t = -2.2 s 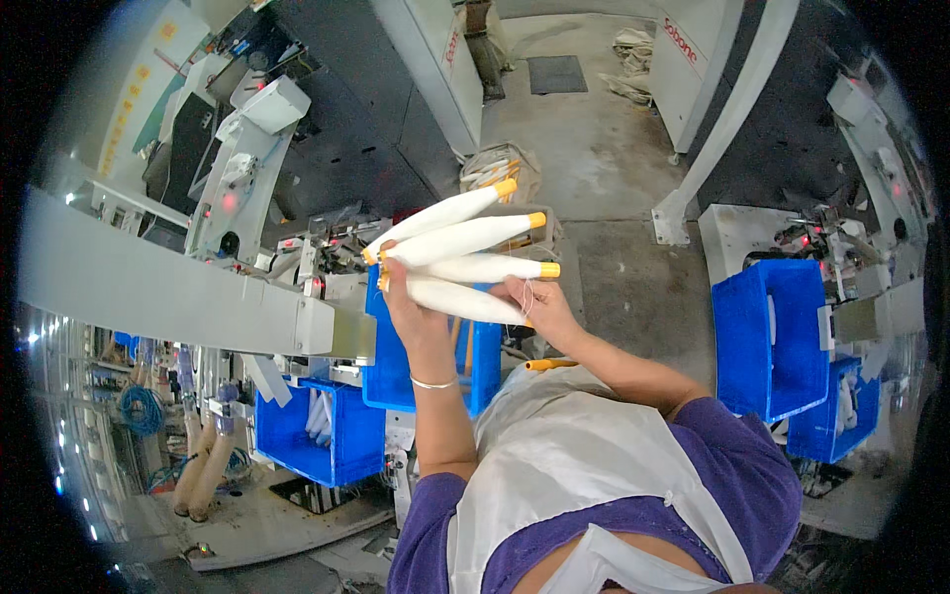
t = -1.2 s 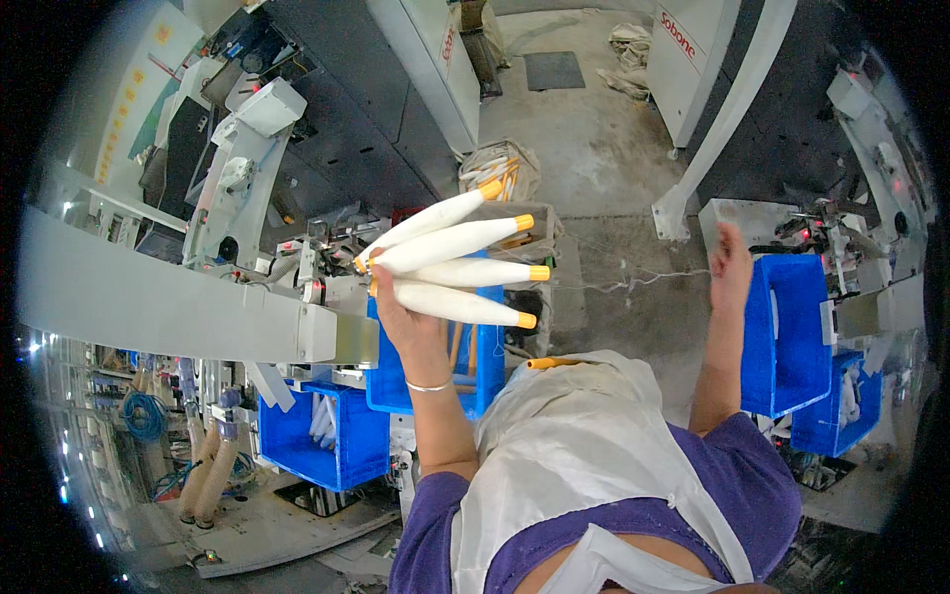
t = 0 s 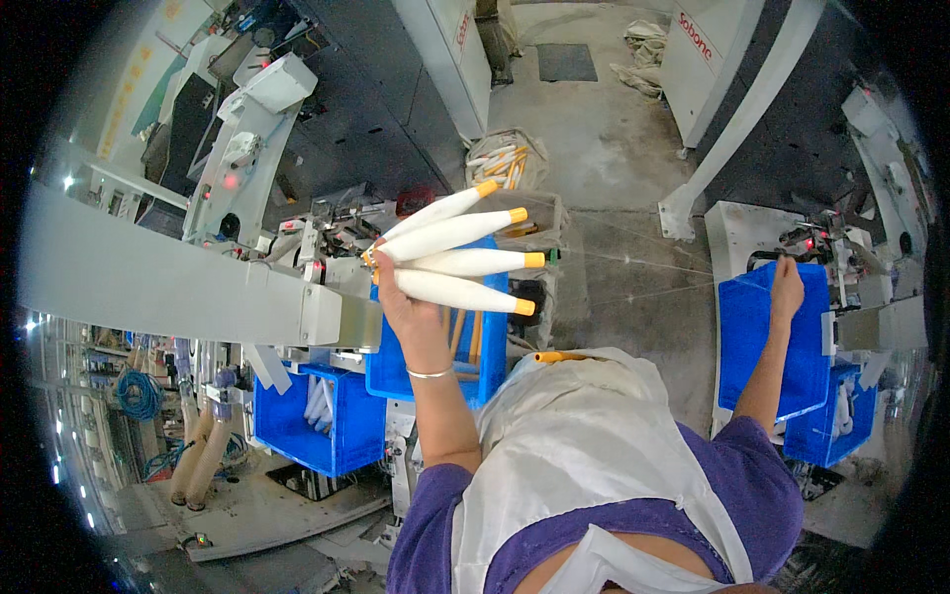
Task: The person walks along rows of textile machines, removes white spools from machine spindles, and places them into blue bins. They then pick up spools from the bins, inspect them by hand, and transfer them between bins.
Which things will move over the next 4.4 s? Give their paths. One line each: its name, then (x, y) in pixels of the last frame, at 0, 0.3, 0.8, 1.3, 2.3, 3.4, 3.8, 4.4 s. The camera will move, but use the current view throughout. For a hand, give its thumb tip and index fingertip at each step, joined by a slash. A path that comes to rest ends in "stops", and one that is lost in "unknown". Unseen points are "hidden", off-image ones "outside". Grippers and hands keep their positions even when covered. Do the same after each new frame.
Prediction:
bunch of white spools with yellow tips: (454, 263) (474, 257) (478, 286) (457, 263) (428, 262) (430, 264) (465, 254) (479, 269)
white spool with yellow tip: (433, 215) (461, 195) (469, 215) (434, 202) (413, 222) (419, 227) (462, 207) (482, 222)
left hand: (375, 255)/(387, 235) (390, 244)/(400, 220) (385, 268)/(399, 240) (366, 262)/(371, 238) (336, 250)/(353, 234) (347, 250)/(364, 237) (382, 221)/(398, 207) (399, 234)/(417, 216)
right hand: (775, 258)/(778, 264) (668, 271)/(659, 262) (500, 326)/(499, 327) (676, 284)/(679, 297) (781, 265)/(778, 265) (817, 303)/(816, 294) (566, 328)/(547, 326) (666, 230)/(656, 217)

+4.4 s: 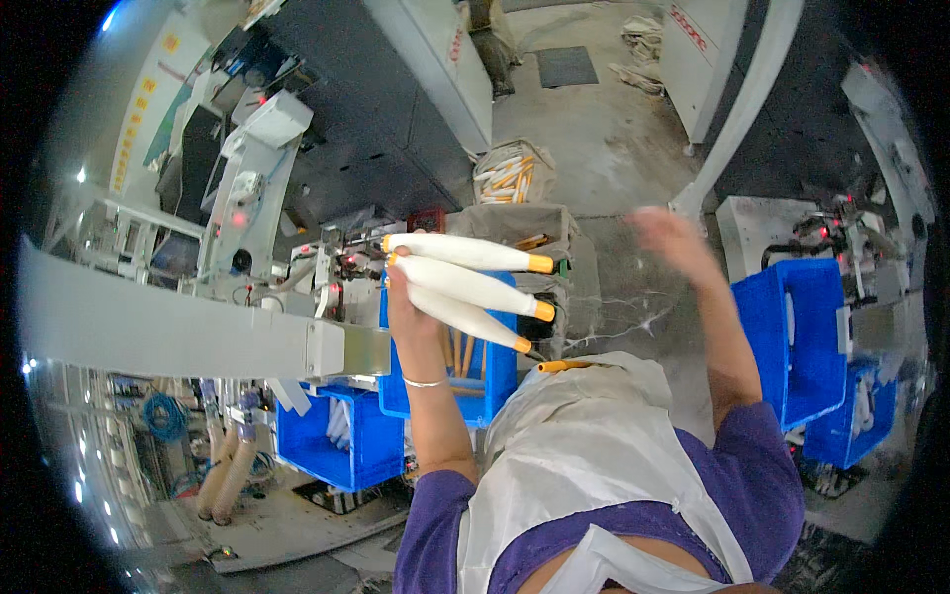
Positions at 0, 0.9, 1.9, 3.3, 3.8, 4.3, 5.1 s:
bunch of white spools with yellow tips: (468, 298) (482, 318) (483, 327) (476, 366) (485, 364) (497, 359) (455, 330)
white spool with yellow tip: (468, 252) (484, 268) (473, 281) (492, 312) (500, 312) (493, 302) (441, 278)
left hand: (388, 271)/(406, 251) (413, 287)/(432, 264) (429, 307)/(433, 281) (436, 328)/(454, 310) (445, 318)/(463, 297) (442, 306)/(456, 293) (381, 304)/(396, 289)
right hand: (662, 241)/(651, 228) (594, 289)/(600, 303) (547, 271)/(544, 280) (538, 339)/(541, 318) (540, 307)/(544, 316) (545, 332)/(547, 327) (821, 264)/(816, 261)

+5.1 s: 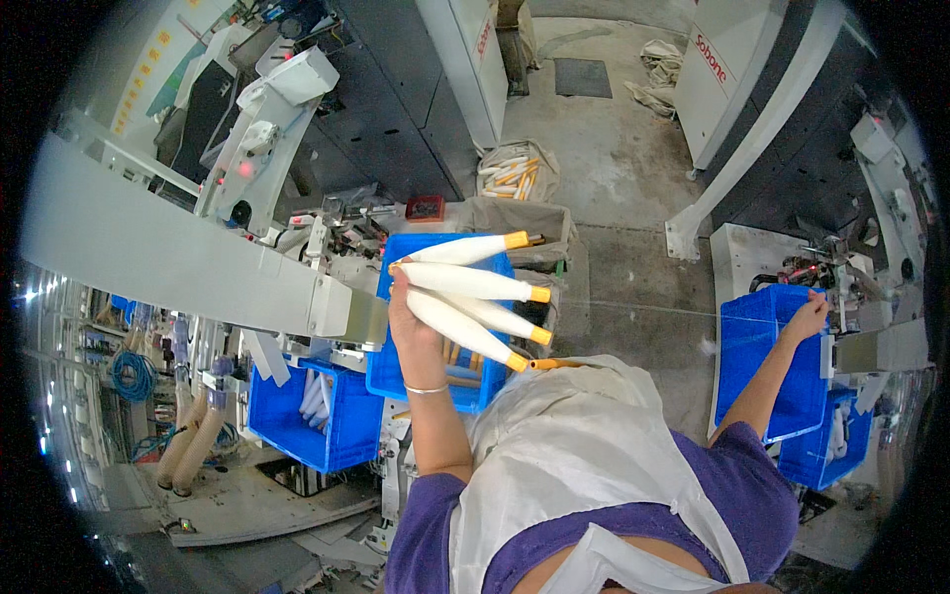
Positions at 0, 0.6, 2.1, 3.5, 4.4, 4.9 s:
bunch of white spools with yellow tips: (468, 306) (448, 272) (432, 268) (471, 278) (430, 351) (454, 316)
white spool with yellow tip: (460, 251) (436, 216) (415, 213) (470, 226) outside outside
left hand: (395, 268)/(410, 257) (368, 244)/(381, 231) (351, 245)/(364, 231) (442, 240)/(440, 229) (449, 355)/(449, 341) (458, 305)/(453, 307)
right hand: (813, 290)/(808, 288) (788, 297)/(785, 294) (673, 279)/(664, 278) (646, 227)/(639, 210) outside outside

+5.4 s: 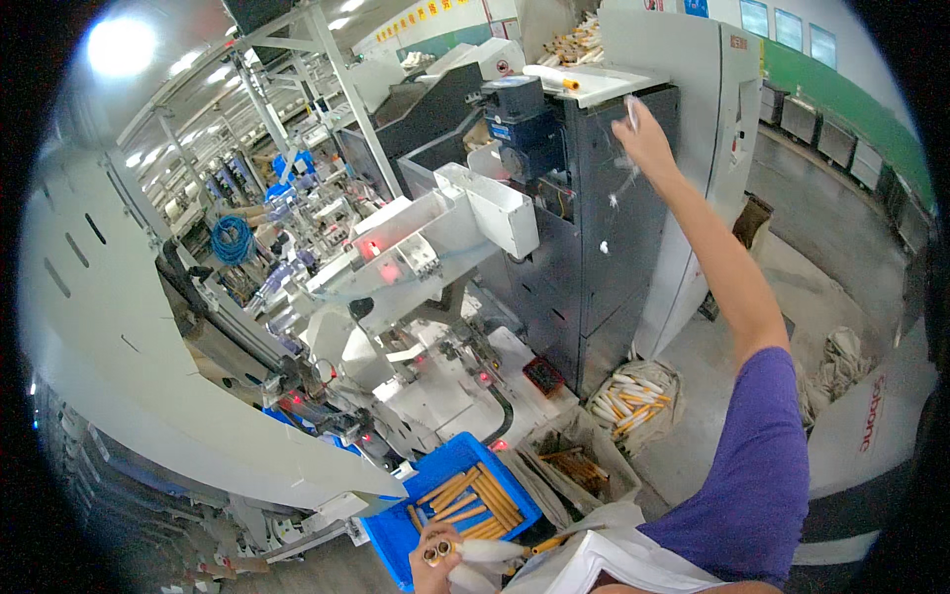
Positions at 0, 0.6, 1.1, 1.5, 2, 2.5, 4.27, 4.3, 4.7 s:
bunch of white spools with yellow tips: (468, 557) (476, 514) (435, 350) hidden hidden hidden hidden hidden hidden
slim white spool with yellow tip: (415, 526) (415, 526) (415, 526) (415, 526) (415, 526) (434, 533) outside outside outside
left hand: (454, 551)/(453, 540) (415, 473)/(434, 469) (405, 505)/(420, 487) (409, 545)/(421, 528) (414, 572)/(416, 569) (447, 541)/(444, 545) outside outside outside
right hand: (613, 132)/(622, 117) (507, 528)/(496, 535) (460, 367)/(451, 373) (433, 341)/(428, 346) (702, 453)/(703, 451) (687, 580)/(683, 578) outside outside outside

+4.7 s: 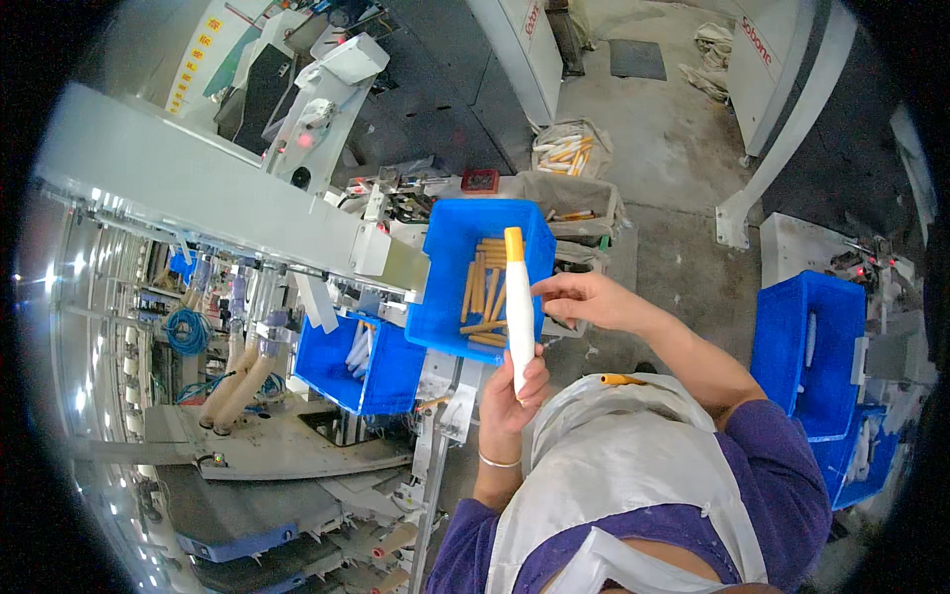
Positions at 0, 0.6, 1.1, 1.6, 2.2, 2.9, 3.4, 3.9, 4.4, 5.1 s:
slim white spool with yellow tip: (520, 309) (520, 318) (614, 302) (692, 317) (725, 322) (809, 396) (732, 399) hidden hidden hidden
small white spool with dark blue tip: hidden hidden hidden hidden (792, 403) (792, 403) (792, 403) (767, 407) (783, 404) (749, 384)
left hand: (502, 352)/(539, 348) (521, 361)/(528, 354) (589, 343)/(581, 328) (654, 347)/(650, 324) (677, 333)/(685, 315) (773, 363)/(800, 354) (770, 316)/(781, 310) (801, 321)/(803, 318) (740, 337)/(739, 335) (810, 319)/(807, 322)
right hand: (550, 306)/(535, 293) (563, 283)/(561, 290) (645, 331)/(639, 320) (739, 340)/(728, 343) (804, 427)/(806, 427) (794, 429)/(789, 411) (711, 413)/(706, 425) (761, 405)/(761, 409) (774, 405)/(765, 409) (734, 394)/(725, 404)

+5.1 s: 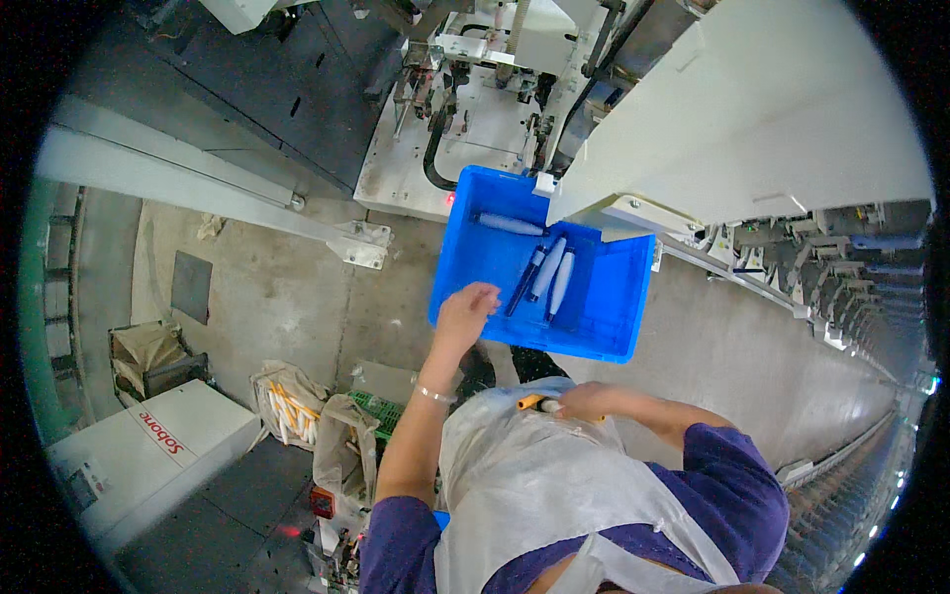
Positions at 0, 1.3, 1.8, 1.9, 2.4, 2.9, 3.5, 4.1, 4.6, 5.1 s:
bunch of white spools with dark blue tips: (554, 275) (517, 273) (494, 347) (467, 361) (420, 408) (414, 406) (470, 414) (481, 422) (449, 417) (455, 415)
left hand: (491, 295)/(493, 290) (491, 243)/(485, 244) (463, 365)/(459, 352) (459, 371)/(454, 366) (371, 383)/(385, 361) (334, 402)/(343, 353) (397, 408)/(403, 352) (445, 414)/(443, 366) (379, 422)/(376, 364) (382, 429)/(377, 364)
right hand: (556, 408)/(564, 406) (548, 287)/(546, 270) (499, 364)/(484, 325) (461, 392)/(445, 344) (413, 414)/(394, 373) (625, 358)/(618, 366) (595, 389)/(569, 362) (545, 417)/(560, 402) (637, 347)/(640, 327) (624, 348)/(611, 347)

